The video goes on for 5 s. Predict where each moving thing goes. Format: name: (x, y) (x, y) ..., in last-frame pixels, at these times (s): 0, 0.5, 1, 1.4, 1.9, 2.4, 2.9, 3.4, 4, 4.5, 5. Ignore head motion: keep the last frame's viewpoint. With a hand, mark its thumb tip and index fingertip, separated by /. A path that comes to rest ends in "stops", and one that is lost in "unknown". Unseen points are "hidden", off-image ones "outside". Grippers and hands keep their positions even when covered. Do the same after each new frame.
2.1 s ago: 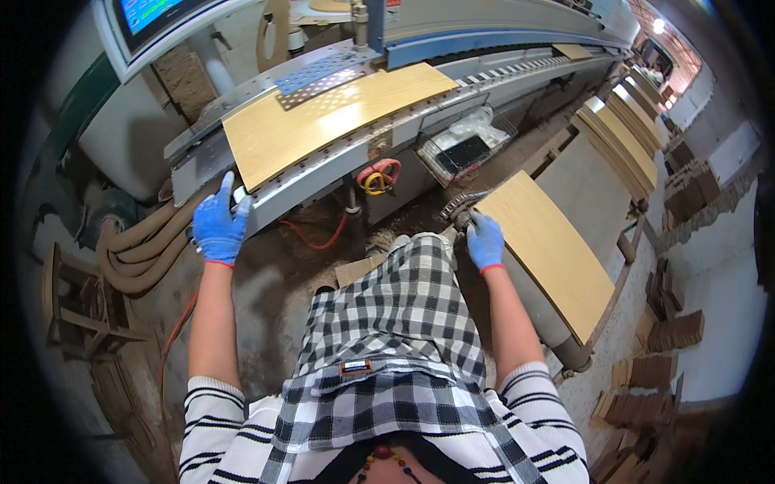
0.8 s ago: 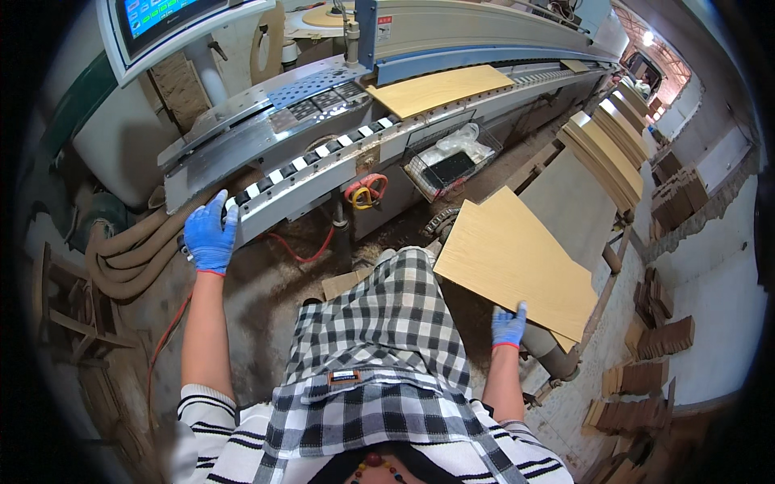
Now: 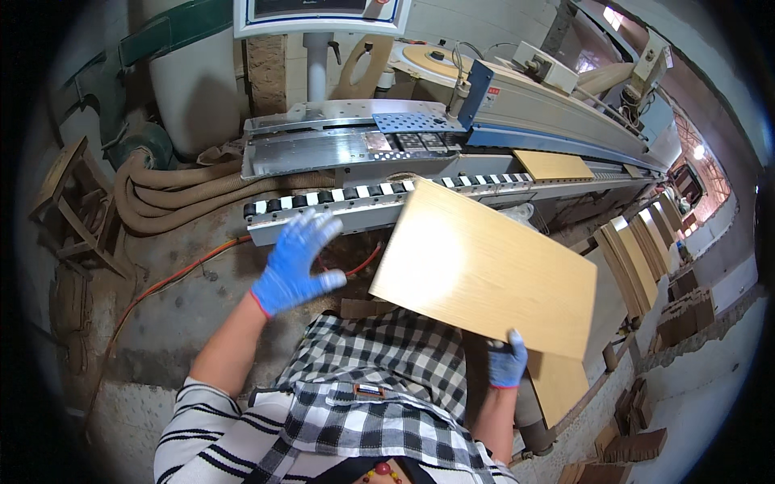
light wooden panel: (490, 266) (354, 200) (339, 164) (351, 171) (369, 171) (364, 169) (353, 172) (394, 166) (601, 169) stops
light wooden panel: (557, 378) (557, 378) (557, 378) (557, 378) (542, 340) (525, 347) (492, 352) (488, 353) (486, 288) (365, 210) (343, 172)
left hand: (341, 275)/(333, 223) (256, 262)/(240, 231) (258, 216)/(240, 192) (236, 215)/(229, 193) (226, 212)/(221, 193) (228, 212)/(223, 192) (237, 214)/(232, 195) (308, 201)/(300, 180) (326, 252)/(317, 207) (266, 280)/(250, 240) (251, 221)/(239, 194)
right hand: (513, 330)/(511, 320) (381, 234)/(374, 233) (425, 299)/(420, 286) (470, 312)/(462, 297) (504, 296)/(490, 286) (472, 345)/(452, 342) (476, 399)/(448, 405) (506, 403)/(500, 392) (525, 356)/(516, 348) (400, 240)/(392, 238) (442, 254)/(429, 237)

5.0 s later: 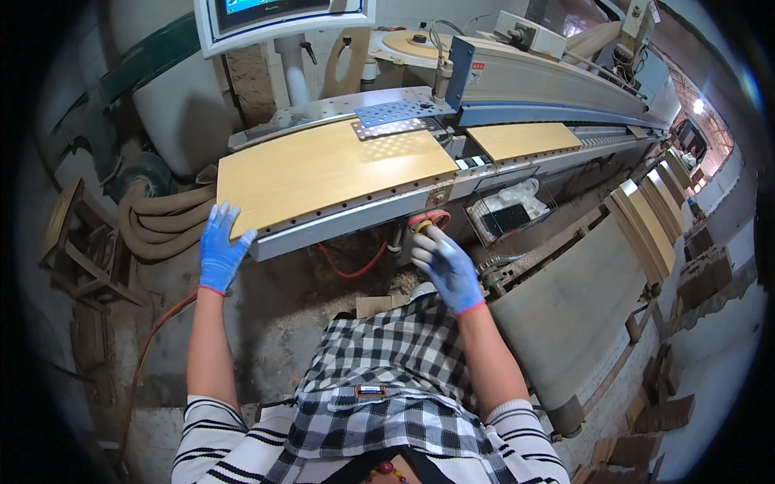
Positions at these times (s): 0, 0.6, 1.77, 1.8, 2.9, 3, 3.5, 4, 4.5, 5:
light wooden panel: (329, 173) (336, 160) (339, 170) (343, 163) (361, 167) (372, 166) (415, 149) stops
left hand: (248, 234)/(233, 209) (214, 222)/(207, 199) (207, 242)/(199, 220) (209, 239)/(201, 216) (243, 227)/(226, 197) (259, 220)/(241, 191) (301, 209)/(288, 188) (296, 204)/(286, 189) stops
right hand: (444, 246)/(430, 228) (473, 326)/(466, 326) (463, 310)/(462, 309) (462, 310)/(462, 309) (461, 308)/(461, 307) (461, 308)/(461, 307) (459, 310)/(458, 309) stops

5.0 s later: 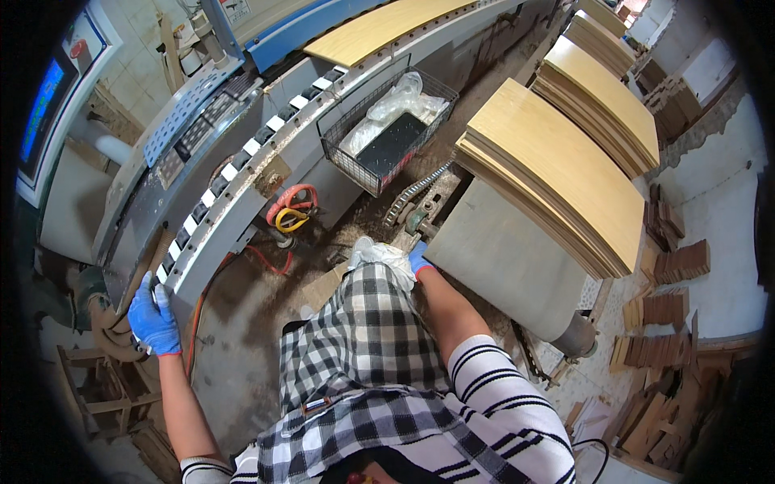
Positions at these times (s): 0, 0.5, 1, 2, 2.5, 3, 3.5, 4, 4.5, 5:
light wooden panel: (567, 163) (567, 163) (567, 163) (538, 253) (530, 238) (446, 224) (125, 370) (76, 387) (93, 339) (62, 314)
light wooden panel: hidden hidden hidden hidden hidden (528, 264) (528, 264) (528, 264) (528, 264) (540, 249)
left hand: (156, 284)/(147, 273) (156, 285)/(147, 274) (155, 281)/(146, 270) (172, 268)/(158, 261) (172, 268)/(161, 263) (215, 344)/(169, 298) (185, 371)/(152, 356) (153, 321)/(134, 319) (174, 273)/(142, 262) (166, 275)/(151, 267)
right hand: (410, 245)/(411, 246) (409, 246)/(409, 247) (410, 248)/(410, 248) (430, 293)/(431, 277) (552, 302)/(539, 294) (518, 313)/(509, 296) (249, 251)/(245, 249) (340, 261)/(320, 238) (434, 246)/(433, 229) (435, 195)/(424, 173)

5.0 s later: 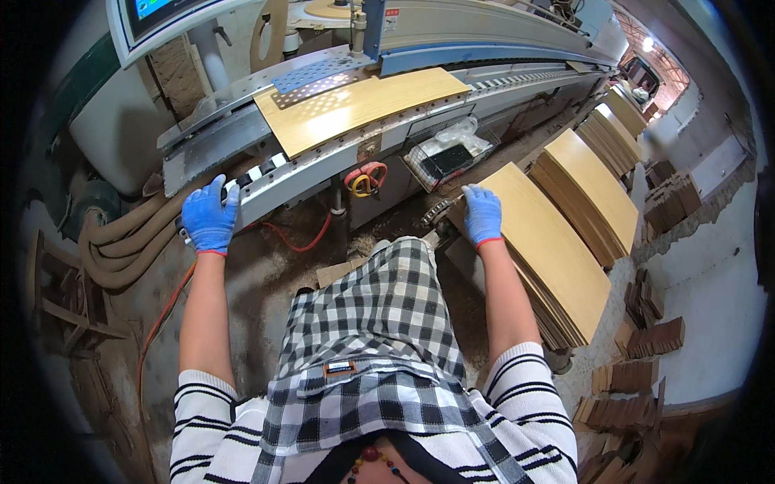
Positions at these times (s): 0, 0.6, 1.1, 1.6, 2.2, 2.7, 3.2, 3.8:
light wooden panel: (545, 246) (539, 245) (525, 257) (359, 201) (222, 159) (232, 144) (236, 144) (240, 143)
left hand: (235, 187)/(222, 175) (232, 187)/(220, 179) (236, 191)/(223, 181) (285, 277)/(258, 223) (196, 237)/(172, 216) (188, 228)/(165, 211) unknown
right hand: (470, 207)/(465, 188) (547, 286)/(532, 285) (553, 313)/(542, 310) (462, 248)/(455, 236) (347, 195)/(331, 185) (378, 293)/(372, 281) unknown

